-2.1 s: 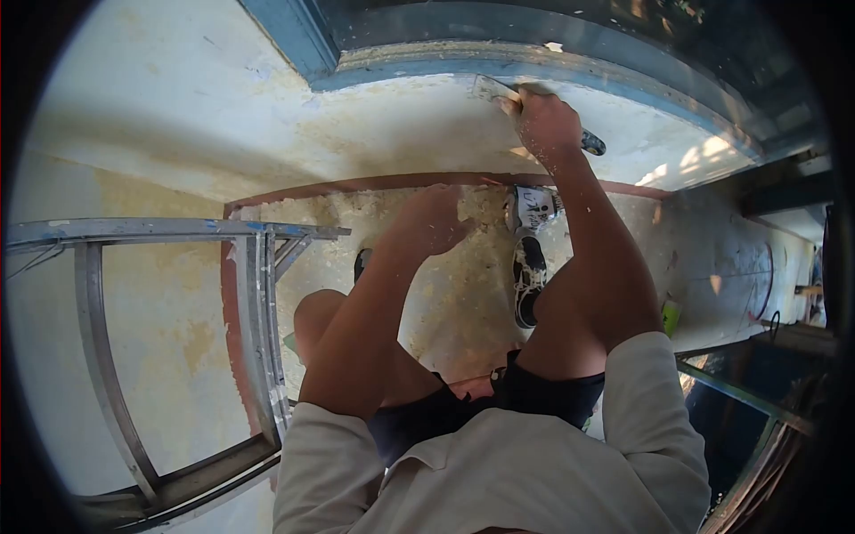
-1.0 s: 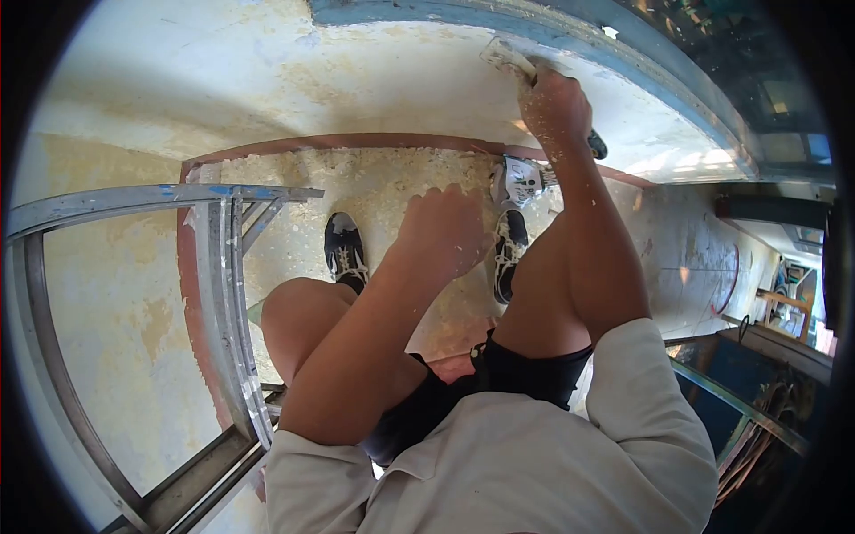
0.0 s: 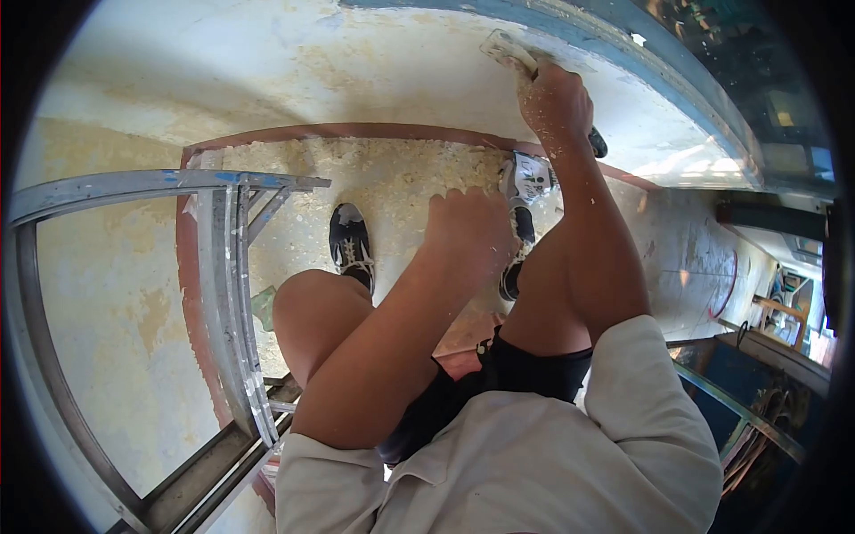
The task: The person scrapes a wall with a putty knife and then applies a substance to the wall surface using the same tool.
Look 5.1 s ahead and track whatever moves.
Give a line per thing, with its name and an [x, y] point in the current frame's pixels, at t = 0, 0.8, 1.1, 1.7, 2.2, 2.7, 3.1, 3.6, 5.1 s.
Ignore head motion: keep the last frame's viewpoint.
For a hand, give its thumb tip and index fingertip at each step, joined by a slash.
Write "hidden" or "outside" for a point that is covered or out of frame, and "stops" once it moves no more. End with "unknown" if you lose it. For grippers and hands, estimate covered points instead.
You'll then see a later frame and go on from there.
putty knife with dark handle: [530, 67] [533, 68] [542, 73] [508, 66] [514, 62] [489, 60] [483, 54] [451, 50] hidden
left hand: [510, 240]/[481, 207] [513, 232]/[480, 203] [511, 238]/[478, 207] [510, 243]/[480, 213] [513, 243]/[481, 208] [501, 246]/[471, 215] [505, 251]/[474, 217] [509, 260]/[478, 231] [484, 197]/[470, 179]
right hand: [510, 62]/[527, 71] [518, 68]/[537, 77] [523, 73]/[542, 75] [484, 59]/[502, 63] [496, 55]/[515, 60] [460, 51]/[483, 64] [457, 44]/[481, 58] [429, 50]/[459, 53] [473, 163]/[477, 161]

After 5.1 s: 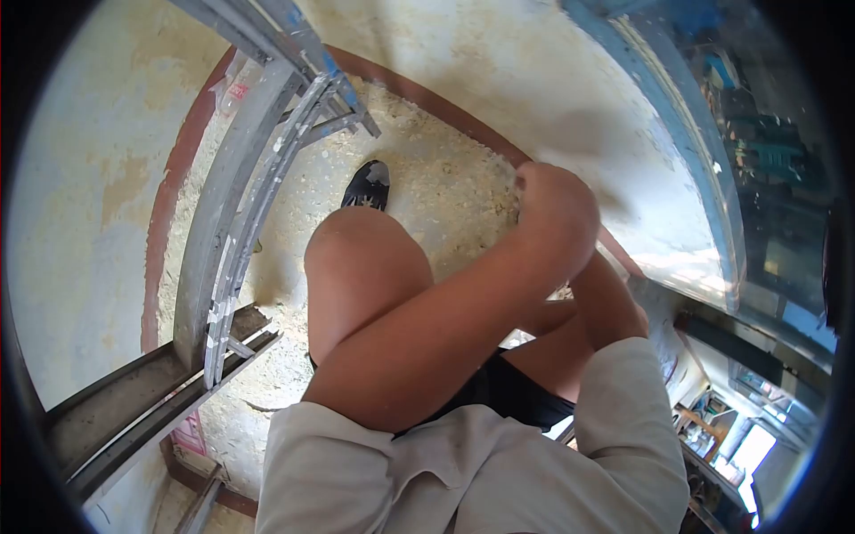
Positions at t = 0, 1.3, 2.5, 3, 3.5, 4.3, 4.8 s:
putty knife with dark handle: hidden [490, 139] [528, 244] [547, 252] [563, 184] [577, 186] [581, 192]
left hand: [571, 223]/[559, 201] [573, 234]/[560, 206] [573, 213]/[555, 169] [584, 246]/[568, 202] [597, 213]/[583, 172] [597, 220]/[584, 185] [594, 224]/[587, 189]
right hand: [531, 185]/[533, 186] [485, 128]/[490, 138] [530, 232]/[528, 227] [574, 243]/[571, 231] [594, 189]/[589, 178] [608, 202]/[597, 189] [602, 204]/[594, 188]

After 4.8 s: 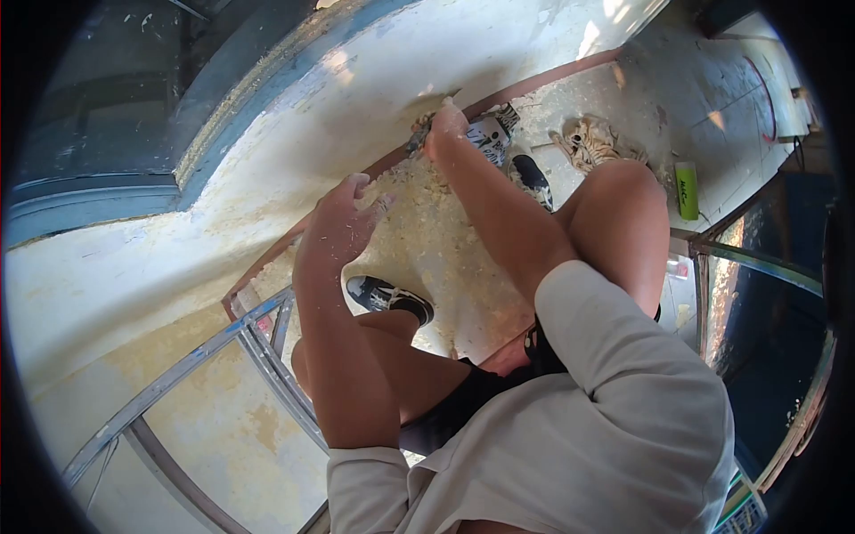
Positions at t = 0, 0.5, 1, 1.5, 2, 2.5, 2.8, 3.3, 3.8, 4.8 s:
putty knife with dark handle: [427, 125] [421, 130] [424, 134] [441, 123] [478, 108] [481, 101] [490, 101] [507, 96] [511, 92] [524, 99]
left hand: [389, 199]/[362, 180] [382, 205]/[352, 187] [395, 204]/[367, 184] [395, 202]/[368, 186] [395, 201]/[369, 185] [405, 202]/[376, 185] [410, 201]/[382, 179] [407, 210]/[380, 193] [409, 213]/[385, 195] unknown
right hand: [450, 105]/[433, 104] [438, 95]/[433, 99] [439, 99]/[430, 104] [452, 94]/[449, 92] [488, 82]/[482, 80] [494, 77]/[485, 85] [505, 80]/[495, 84] [518, 77]/[515, 73] [519, 77]/[513, 74] [532, 74]/[522, 73]

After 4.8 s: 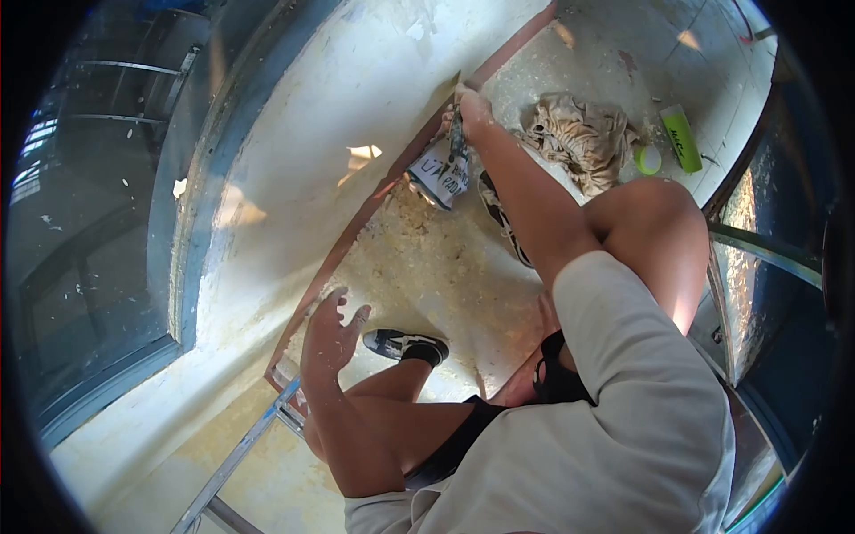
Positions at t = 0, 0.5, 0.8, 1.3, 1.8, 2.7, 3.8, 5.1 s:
putty knife with dark handle: [457, 117] [458, 117] [436, 128] [432, 133] [434, 142] [371, 169] [375, 132] [461, 32]
right hand: [454, 86]/[445, 89] [454, 90]/[453, 104] [436, 104]/[430, 109] [432, 105]/[426, 117] [434, 110]/[430, 123] [377, 137]/[377, 128] [372, 92]/[368, 87] [459, 1]/[445, 5]

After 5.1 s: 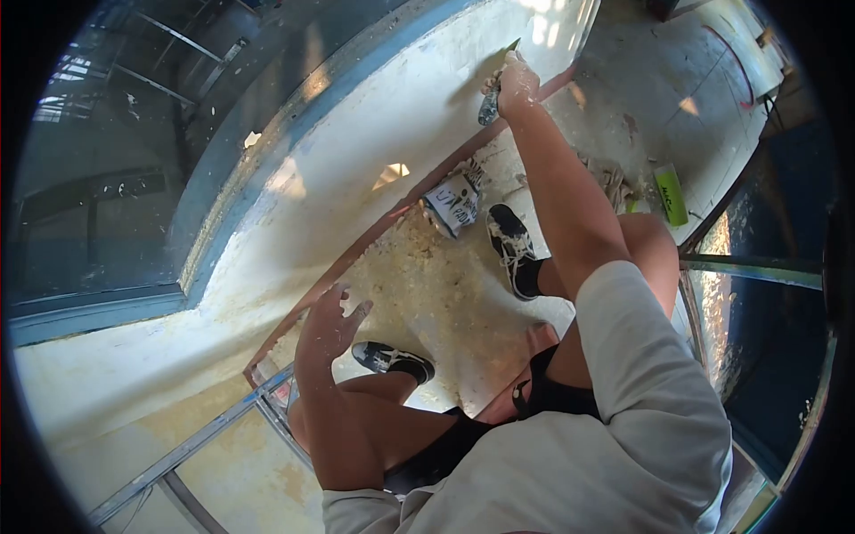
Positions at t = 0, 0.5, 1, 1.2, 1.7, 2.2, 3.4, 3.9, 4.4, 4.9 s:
putty knife with dark handle: [498, 80] [400, 163] [378, 180] [397, 150] [397, 155] [402, 141] [515, 47] [479, 59] [505, 41] [459, 68]
left hand: [369, 308]/[348, 290] [374, 257]/[358, 240] [347, 276]/[332, 264] [343, 283]/[329, 269] [356, 285]/[339, 266] [370, 271]/[352, 253] [388, 263]/[371, 245] [380, 269]/[363, 249] [390, 257]/[374, 236] [386, 271]/[368, 251]
right hand: [502, 55]/[490, 56] [399, 141]/[413, 127] [386, 148]/[386, 141] [399, 134]/[413, 123] [402, 119]/[408, 108] [394, 123]/[410, 103] [515, 28]/[518, 25] [482, 35]/[489, 27] [515, 13]/[514, 9] [459, 38]/[477, 26]

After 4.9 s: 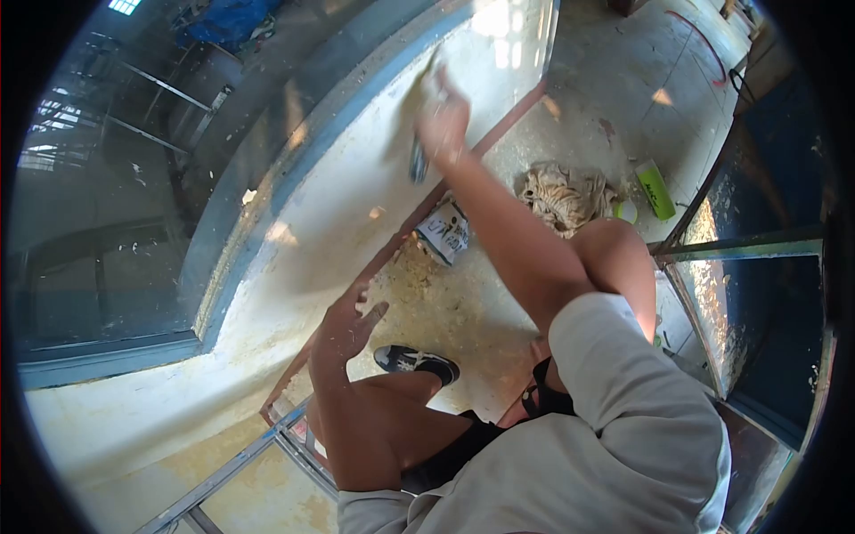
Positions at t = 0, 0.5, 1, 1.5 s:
putty knife with dark handle: [427, 107] [414, 141] [474, 61] [469, 75]
left hand: [383, 304]/[366, 288] [383, 300]/[365, 283] [397, 291]/[377, 269] [397, 294]/[381, 278]
right hand: [423, 79]/[440, 64] [416, 107]/[430, 92] [470, 36]/[463, 46] [466, 50]/[464, 57]

